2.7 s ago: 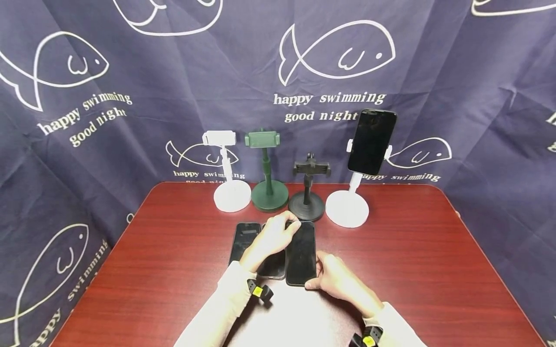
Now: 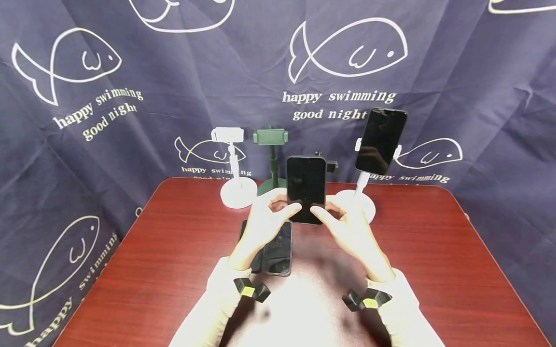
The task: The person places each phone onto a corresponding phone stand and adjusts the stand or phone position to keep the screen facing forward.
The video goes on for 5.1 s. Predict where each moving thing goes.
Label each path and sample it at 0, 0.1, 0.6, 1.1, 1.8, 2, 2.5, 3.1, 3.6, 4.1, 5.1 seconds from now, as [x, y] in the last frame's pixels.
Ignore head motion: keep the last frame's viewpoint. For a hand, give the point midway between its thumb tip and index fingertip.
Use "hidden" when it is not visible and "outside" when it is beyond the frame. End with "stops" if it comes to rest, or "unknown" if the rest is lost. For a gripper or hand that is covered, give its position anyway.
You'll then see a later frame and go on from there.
black smartphone: [306, 190] [306, 189] [327, 173] [323, 167] [323, 165] [322, 165] [321, 166] stops
black phone stand: [332, 168] [332, 168] [332, 168] [332, 168] [314, 200] stops
left hand: [305, 202] [303, 201] [299, 193] [307, 166] [320, 164] [319, 164] [315, 165] [315, 164] [315, 164] stops
right hand: [319, 211] [317, 208] [339, 200] [330, 186] [338, 182] [338, 182] [346, 175] stops

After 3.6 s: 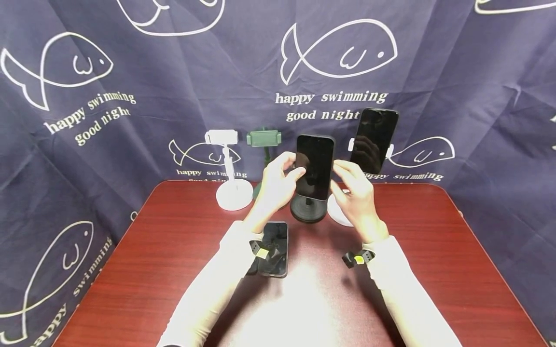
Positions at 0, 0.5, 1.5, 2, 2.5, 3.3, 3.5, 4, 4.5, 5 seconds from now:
right hand: [338, 172] [335, 174] [336, 175] [337, 174] [338, 171] [331, 170] [331, 170] [327, 170] stops

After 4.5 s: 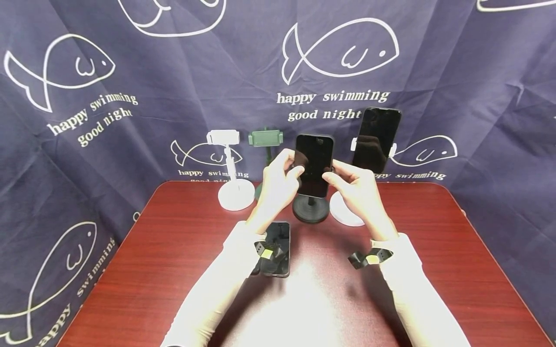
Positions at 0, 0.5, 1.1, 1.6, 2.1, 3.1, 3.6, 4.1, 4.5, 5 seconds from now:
left hand: [306, 165] [305, 165] [306, 166] [307, 165] [309, 162] [311, 166] [307, 181] [292, 194] [280, 192] [266, 171]
right hand: [329, 170] [328, 171] [327, 170] [327, 169] [329, 164] [330, 166] [332, 180] [322, 205] [306, 219] [291, 213]

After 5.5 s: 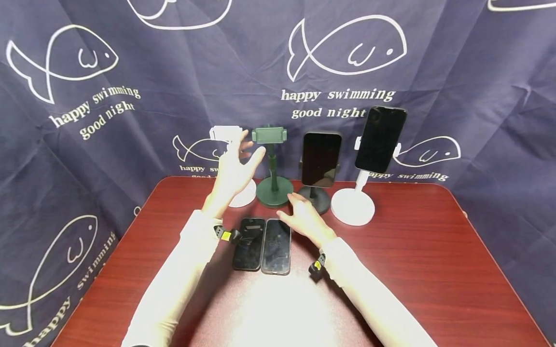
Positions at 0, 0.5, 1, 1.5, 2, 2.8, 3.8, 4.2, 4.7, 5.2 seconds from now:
green phone stand: [273, 169] [272, 168] [272, 170] [270, 175] stops
left hand: [260, 139] [258, 132] [259, 135] [258, 140] [257, 144] [254, 146] [274, 203] [275, 215] [276, 225] [276, 229]
right hand: [288, 204] [285, 207] [282, 211] [281, 216] [281, 219] [280, 220] [289, 243] [294, 253] [292, 266] [285, 267]

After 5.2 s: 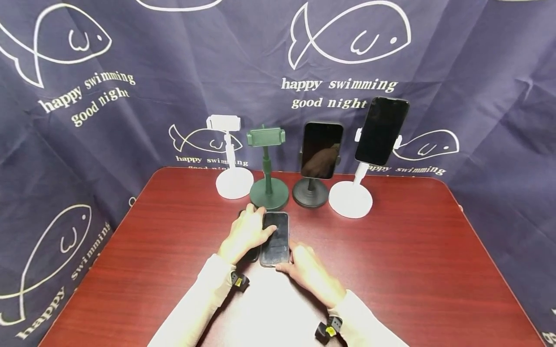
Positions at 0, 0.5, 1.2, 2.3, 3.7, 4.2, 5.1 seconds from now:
smartphone in a pale clear case: [275, 239] [275, 239] [273, 241] [272, 237] [275, 224] [280, 216] [294, 202]
left hand: [274, 222] [275, 221] [269, 214] [266, 210] [270, 197] [282, 204] [298, 216]
right hand: [283, 259] [284, 262] [286, 263] [284, 258] [285, 242] [291, 235] [303, 223]

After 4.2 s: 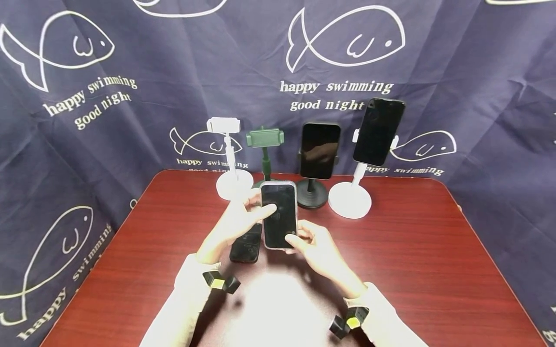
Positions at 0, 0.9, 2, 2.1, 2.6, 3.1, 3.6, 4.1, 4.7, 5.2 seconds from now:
smartphone in a pale clear case: [279, 216] [293, 201] [294, 199] [295, 200] [288, 186] [284, 154] [274, 136] [267, 134] [263, 136] [262, 137]
left hand: [281, 203] [297, 215] [296, 214] [297, 213] [289, 199] [255, 160] [256, 135] stops
right hand: [290, 234] [302, 222] [306, 213] [305, 215] [299, 201] [292, 167] [285, 148] [276, 144] [273, 137] [285, 140]

